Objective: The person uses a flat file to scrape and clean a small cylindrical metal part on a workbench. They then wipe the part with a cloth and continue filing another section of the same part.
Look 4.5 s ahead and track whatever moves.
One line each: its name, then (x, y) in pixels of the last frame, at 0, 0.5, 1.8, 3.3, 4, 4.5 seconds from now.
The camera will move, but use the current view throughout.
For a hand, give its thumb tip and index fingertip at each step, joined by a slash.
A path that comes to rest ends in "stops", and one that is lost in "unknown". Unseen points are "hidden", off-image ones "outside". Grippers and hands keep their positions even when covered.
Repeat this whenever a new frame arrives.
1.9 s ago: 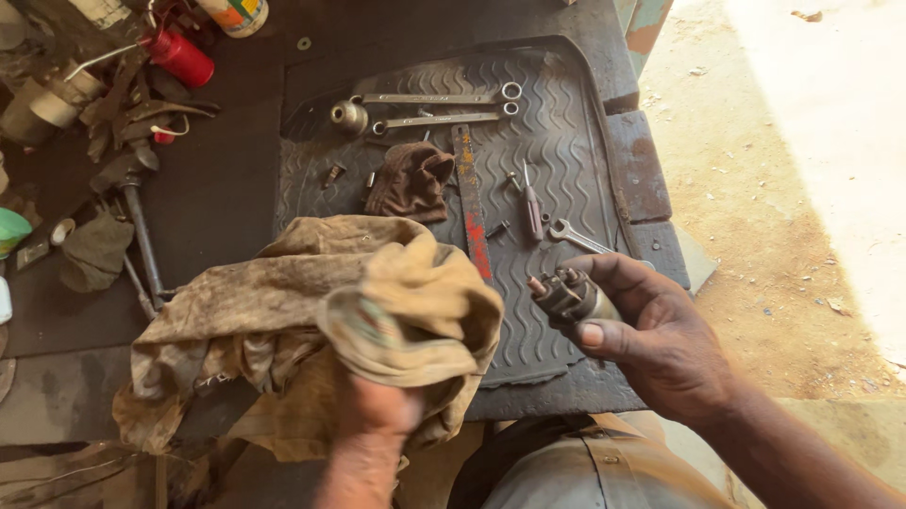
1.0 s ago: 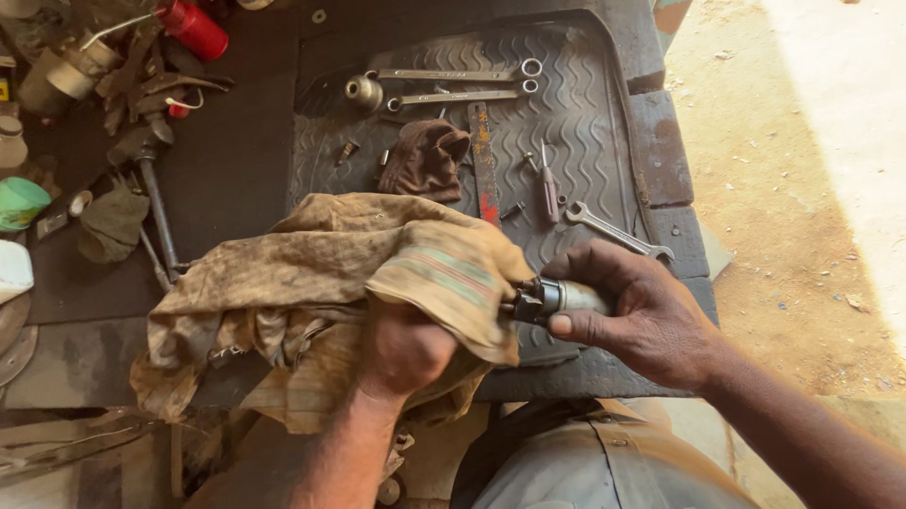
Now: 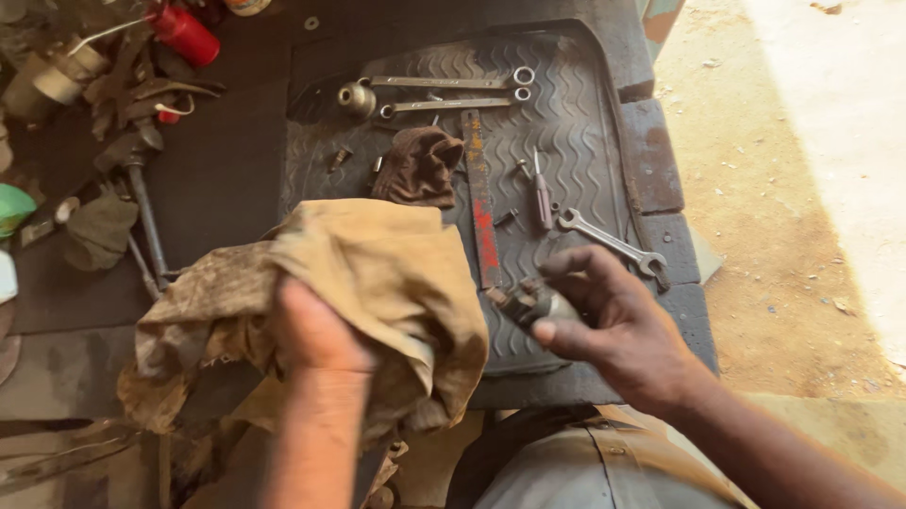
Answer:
stained tan cloth: (347, 297) (308, 314) stops
cylindrical metal solenoid: (538, 307) (549, 293) (467, 305) (527, 288) stops
flat reddish file blade: (480, 198) (480, 198) (453, 192) (615, 294) (595, 313) (607, 315)
left hand: (312, 254)/(325, 235) (208, 323)/(185, 311) (495, 330)/(467, 285) (544, 311)/(506, 248) stops
right hand: (537, 330)/(544, 275) (541, 309)/(559, 257) (495, 263)/(532, 255) (566, 296)/(571, 284) (570, 292)/(571, 278) (566, 285)/(569, 278)

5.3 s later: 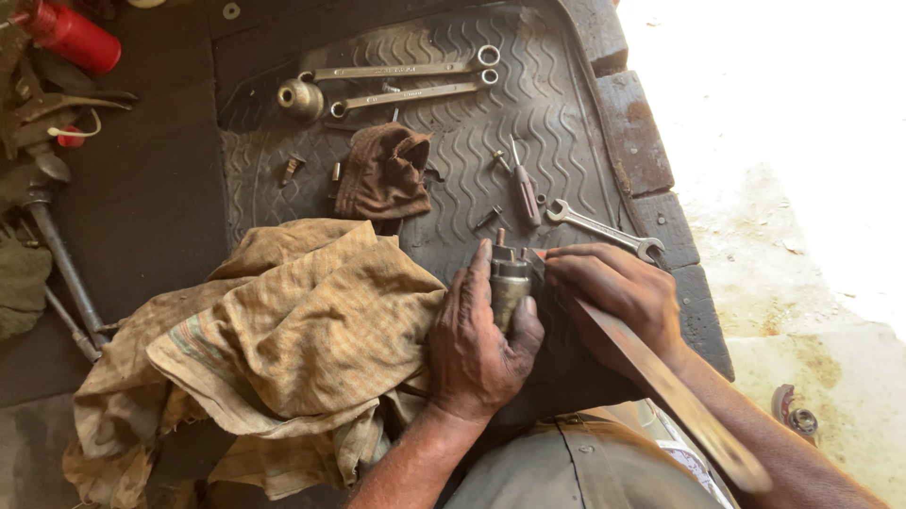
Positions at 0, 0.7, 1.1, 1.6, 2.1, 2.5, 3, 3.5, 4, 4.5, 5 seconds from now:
flat reddish file blade: (648, 368) (663, 370) (666, 344) (671, 358) (670, 369) (690, 356) (690, 335) (669, 355) (674, 367) (685, 378) (688, 367)
right hand: (554, 282)/(553, 267) (558, 278)/(557, 269) (559, 267)/(559, 253) (560, 273)/(561, 261) (555, 278)/(559, 272) (560, 274)/(565, 262) (570, 260)/(572, 248) (546, 277)/(554, 265) (554, 283)/(559, 269) (556, 287)/(560, 272) (559, 281)/(559, 264)

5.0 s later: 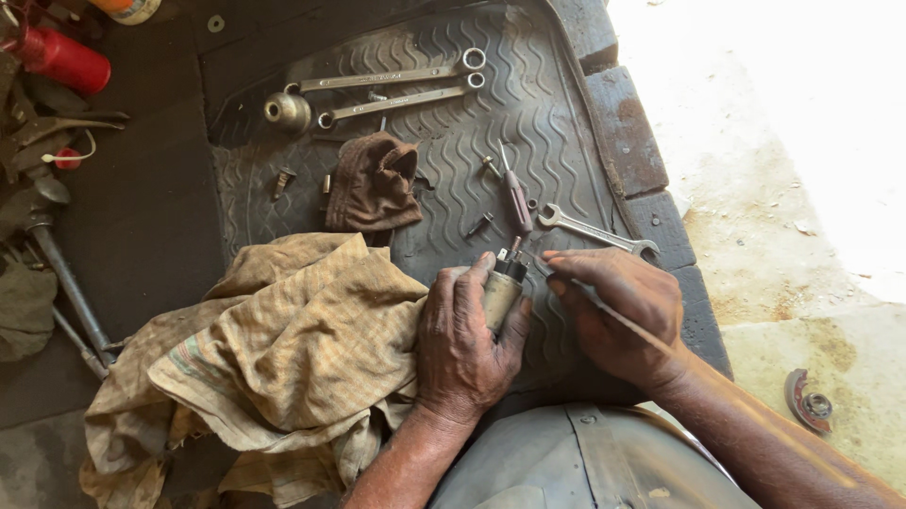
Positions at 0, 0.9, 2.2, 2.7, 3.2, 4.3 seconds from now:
flat reddish file blade: (687, 368) (669, 388) (700, 353) (707, 333) (684, 355) (692, 362)
right hand: (555, 283)/(554, 266) (553, 284)/(552, 268) (560, 272)/(565, 250) (560, 272)/(559, 242) (551, 279)/(545, 256) (554, 279)/(546, 255)

